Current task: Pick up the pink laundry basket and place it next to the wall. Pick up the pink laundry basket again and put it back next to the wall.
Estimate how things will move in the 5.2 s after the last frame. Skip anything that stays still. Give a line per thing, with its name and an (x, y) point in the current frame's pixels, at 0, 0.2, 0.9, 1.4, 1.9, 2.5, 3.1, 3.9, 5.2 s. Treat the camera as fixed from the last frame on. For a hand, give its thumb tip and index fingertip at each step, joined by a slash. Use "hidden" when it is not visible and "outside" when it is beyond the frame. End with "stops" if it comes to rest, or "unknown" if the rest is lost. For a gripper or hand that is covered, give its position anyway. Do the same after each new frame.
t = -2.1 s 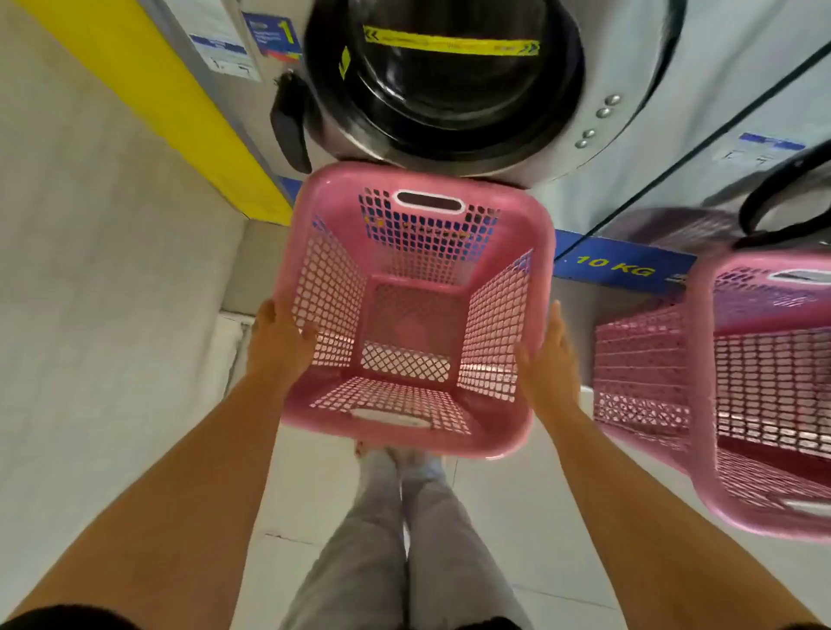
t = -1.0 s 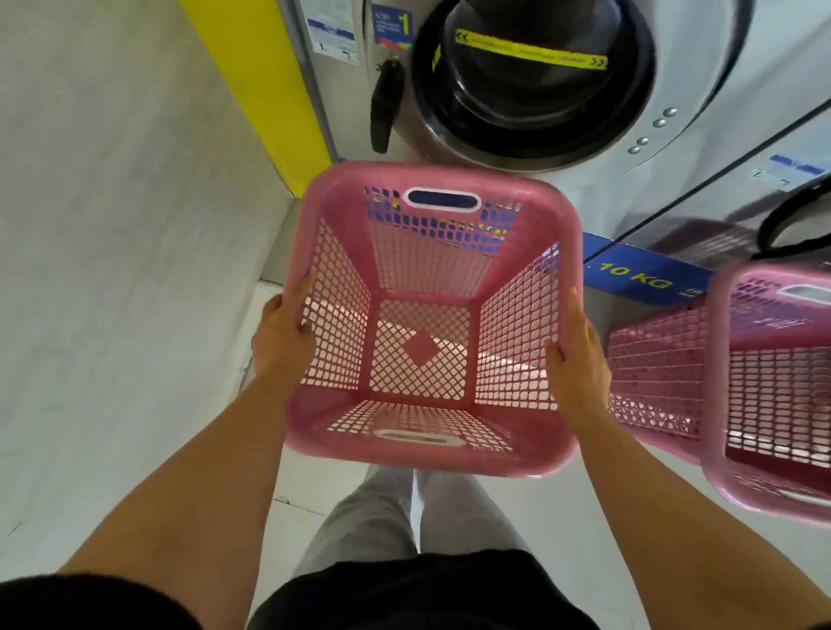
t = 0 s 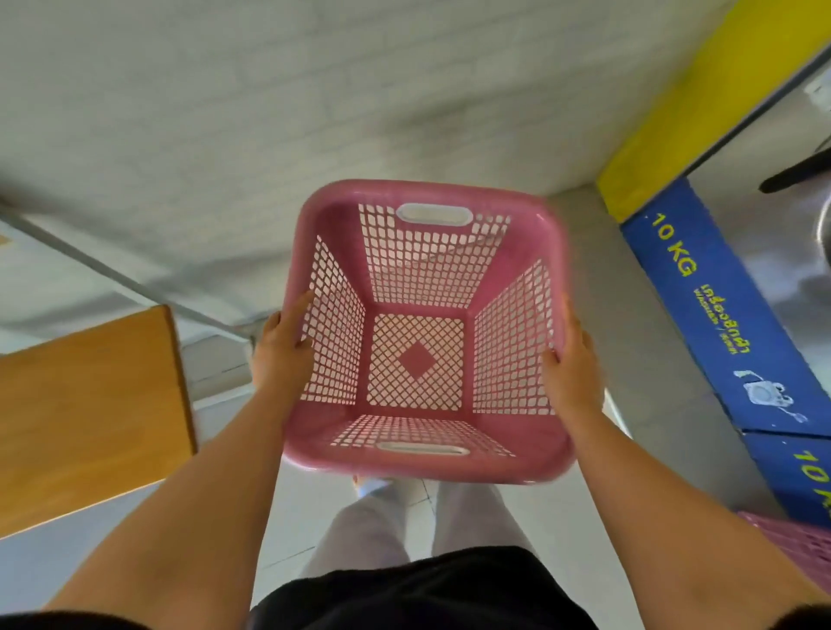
pink square laundry basket: (423, 333) (383, 346) (340, 349) (338, 350) (333, 341) (313, 323) stops
pink square laundry basket: (795, 543) (795, 543) (795, 543) (795, 543) (795, 543) (795, 543) (795, 543) (795, 543) outside
left hand: (301, 344)/(312, 292) (237, 371)/(241, 322) (206, 385)/(203, 345) (230, 369)/(224, 345) (246, 365)/(222, 342) (288, 367)/(271, 340) (543, 498)/(534, 448) outside outside
right hand: (551, 347)/(573, 296) (482, 347)/(496, 295) (396, 315)/(399, 279) (385, 313)/(380, 279) (376, 315)/(380, 281) (409, 376)/(423, 344) (668, 593)/(694, 559) outside outside

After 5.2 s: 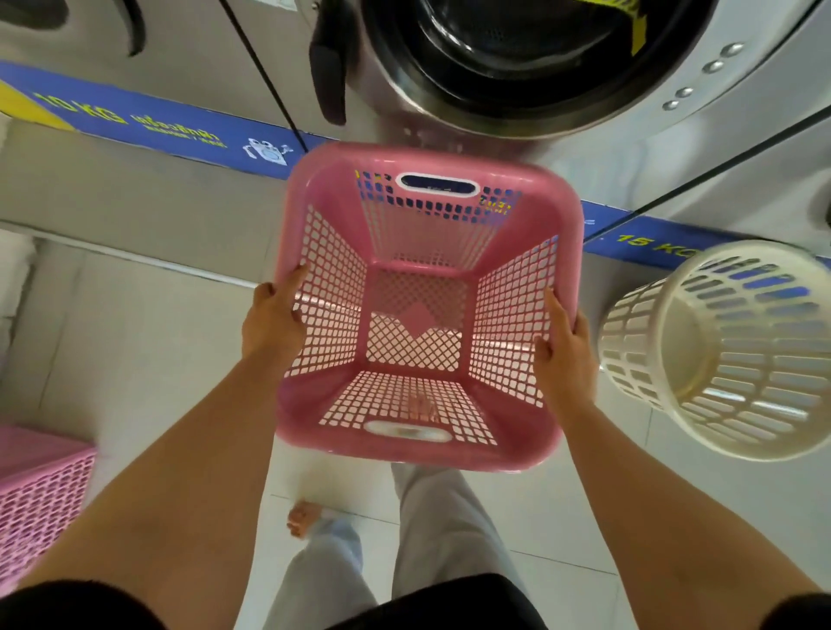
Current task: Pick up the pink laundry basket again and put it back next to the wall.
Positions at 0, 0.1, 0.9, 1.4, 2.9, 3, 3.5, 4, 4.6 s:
pink square laundry basket: (426, 309) (420, 318) (179, 399) outside outside outside outside outside outside
left hand: (288, 311)/(300, 262) (274, 331)/(286, 278) outside outside outside outside outside outside outside
right hand: (545, 343)/(550, 292) (538, 357)/(543, 304) (146, 508)/(85, 461) outside outside outside outside outside outside

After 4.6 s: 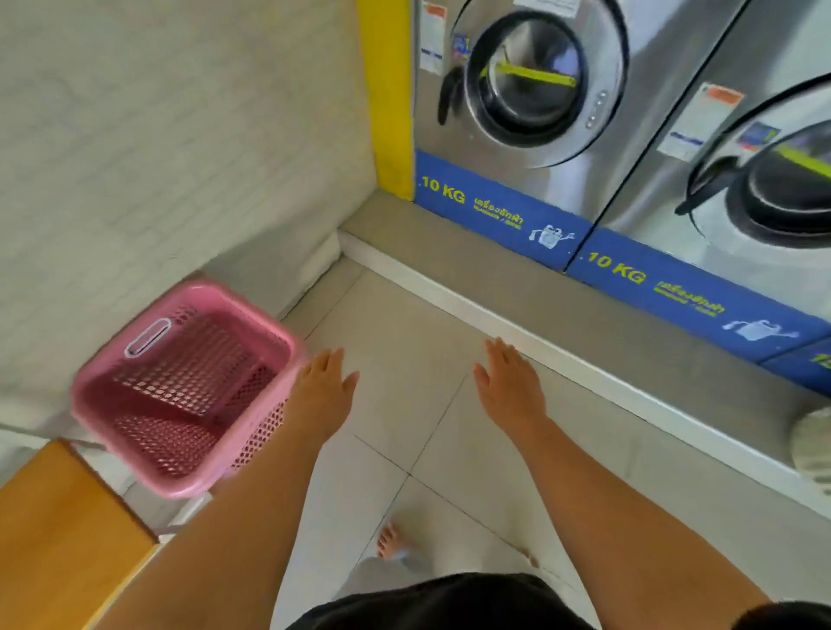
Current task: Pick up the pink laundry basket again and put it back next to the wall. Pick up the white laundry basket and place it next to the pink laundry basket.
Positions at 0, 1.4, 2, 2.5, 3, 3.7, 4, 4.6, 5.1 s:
white round laundry basket: (814, 448) (814, 448) (814, 448) (804, 470) (796, 476) (645, 432) (564, 415) (454, 365) (396, 328)
left hand: (353, 373)/(339, 351) outside outside outside outside (689, 427)/(682, 391) (580, 441)/(568, 400) (420, 383)/(403, 357) (326, 328)/(313, 301)
right hand: (478, 365)/(489, 340) outside outside outside outside outside (763, 386)/(743, 352) (555, 272)/(530, 254) (448, 230)/(428, 214)

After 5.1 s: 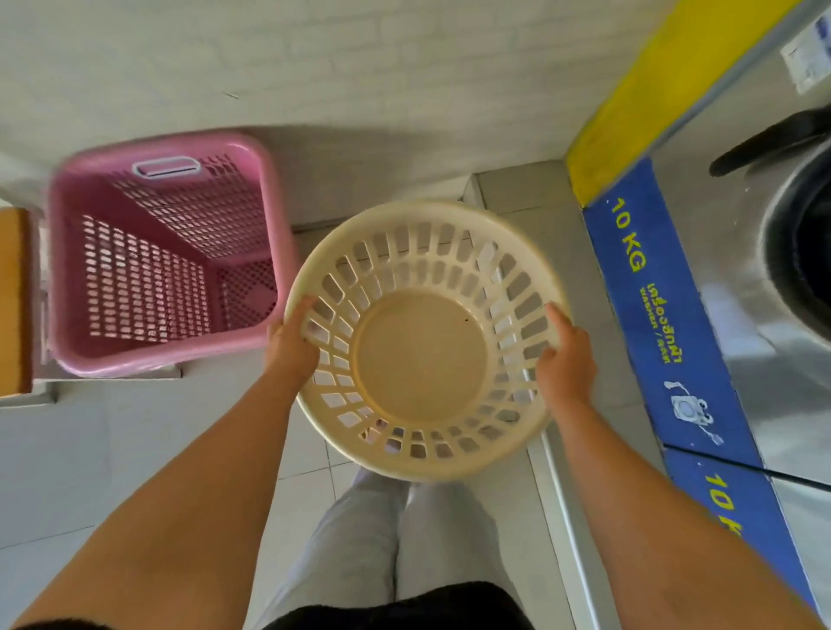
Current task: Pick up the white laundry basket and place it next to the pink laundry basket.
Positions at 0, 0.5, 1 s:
white round laundry basket: (425, 344) (418, 256) (404, 246)
left hand: (292, 351)/(312, 298) (331, 270)/(331, 230) (334, 268)/(333, 235)
right hand: (553, 351)/(551, 304) (513, 260)/(510, 225) (481, 245)/(473, 216)

